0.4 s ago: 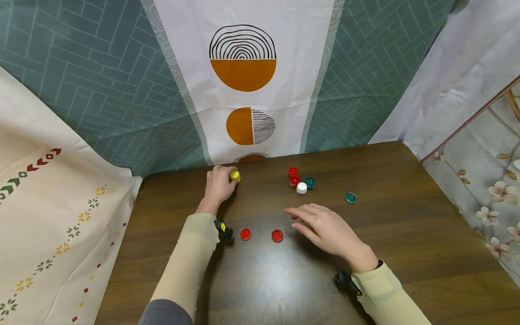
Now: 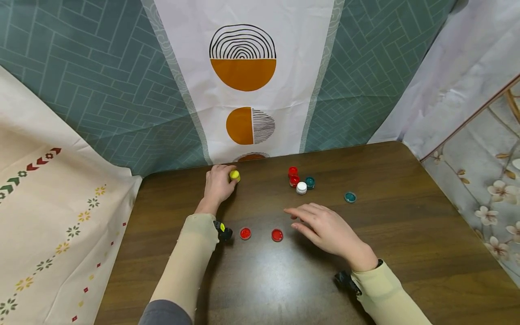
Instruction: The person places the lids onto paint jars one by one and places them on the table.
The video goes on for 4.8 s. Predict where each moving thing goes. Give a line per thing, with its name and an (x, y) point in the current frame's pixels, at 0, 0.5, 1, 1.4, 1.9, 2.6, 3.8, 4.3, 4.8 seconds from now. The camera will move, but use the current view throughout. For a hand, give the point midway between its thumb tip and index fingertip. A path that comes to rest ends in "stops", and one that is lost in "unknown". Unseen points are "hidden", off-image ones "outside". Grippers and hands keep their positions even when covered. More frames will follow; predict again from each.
white paint jar: (301, 188) (301, 188) (301, 188) (301, 188) (302, 188) (301, 189) (277, 208) (265, 207) (264, 209)
left hand: (233, 174) (242, 169) (291, 190) (298, 193) (299, 190) (298, 191) (276, 209) (265, 209) (263, 209)
right hand: (286, 220) (297, 217) (329, 206) (330, 211) (326, 212) (327, 212) (325, 225) stops

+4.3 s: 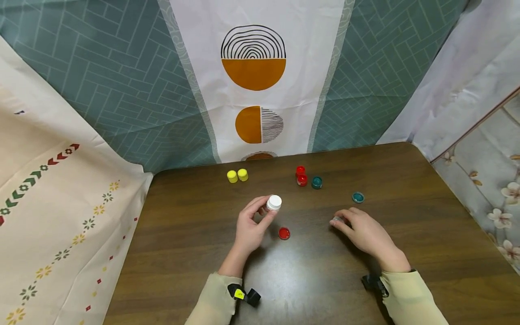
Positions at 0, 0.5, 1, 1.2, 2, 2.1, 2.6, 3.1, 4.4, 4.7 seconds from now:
white paint jar: (274, 203) (272, 205) (274, 205) (276, 207) (284, 214) (285, 214) stops
white jar lid: (338, 220) (335, 221) (332, 214) (329, 212) (299, 211) (297, 212) (294, 214) (294, 216) (291, 214) (293, 218)
left hand: (273, 206) (271, 206) (273, 207) (273, 209) (281, 216) stops
right hand: (331, 221) (332, 223) (326, 215) (323, 215) (295, 214) (293, 214) (291, 216) stops

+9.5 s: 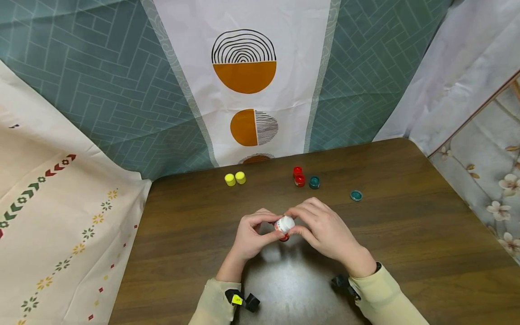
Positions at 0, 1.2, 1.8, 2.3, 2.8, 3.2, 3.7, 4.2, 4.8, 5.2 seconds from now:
white paint jar: (284, 225) (280, 219) (258, 202) (253, 193) (254, 178) stops
white jar lid: (288, 223) (281, 216) (256, 201) (251, 191) (253, 176) stops
left hand: (281, 227) (280, 220) (259, 203) (255, 194) (256, 180) (257, 177) (254, 176) (253, 176) (250, 177) (247, 176)
right hand: (286, 225) (282, 217) (294, 212) (292, 217) (291, 222) (288, 223) (287, 225) (289, 224) (290, 226) (292, 227)

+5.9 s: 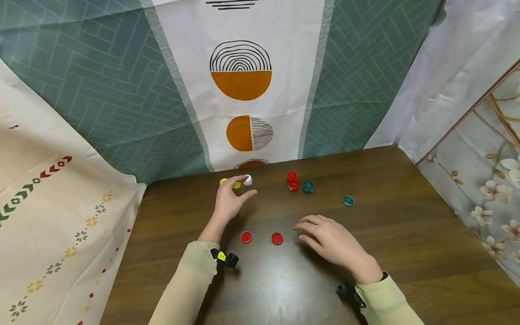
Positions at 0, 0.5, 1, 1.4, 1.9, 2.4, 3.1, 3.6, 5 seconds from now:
red paint jar: (293, 186) (293, 186) (293, 186) (295, 185) (294, 184) (280, 177) (250, 211) (247, 210) (261, 217)
red jar lid: (277, 238) (277, 238) (277, 238) (277, 238) (277, 238) (277, 238) (277, 238) (276, 238) (281, 211)
left hand: (250, 185) (284, 185) (290, 186) (293, 185) (293, 186) (279, 179) (250, 209) (247, 213) (261, 219)
right hand: (295, 235) (300, 234) (304, 233) (304, 232) (301, 233) (301, 235) (273, 236) (270, 240) (274, 210)

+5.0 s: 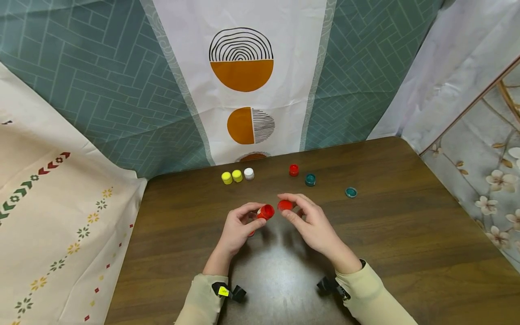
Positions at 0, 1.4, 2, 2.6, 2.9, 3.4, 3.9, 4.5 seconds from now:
red paint jar: (265, 212) (268, 218) (270, 220) stops
red jar lid: (285, 206) (277, 216) (277, 219) stops
left hand: (264, 214) (268, 220) (269, 223) (272, 225) (273, 226) (269, 221) stops
right hand: (278, 204) (272, 218) (273, 220) (274, 224) (276, 224) (273, 218) (274, 221) (274, 222)

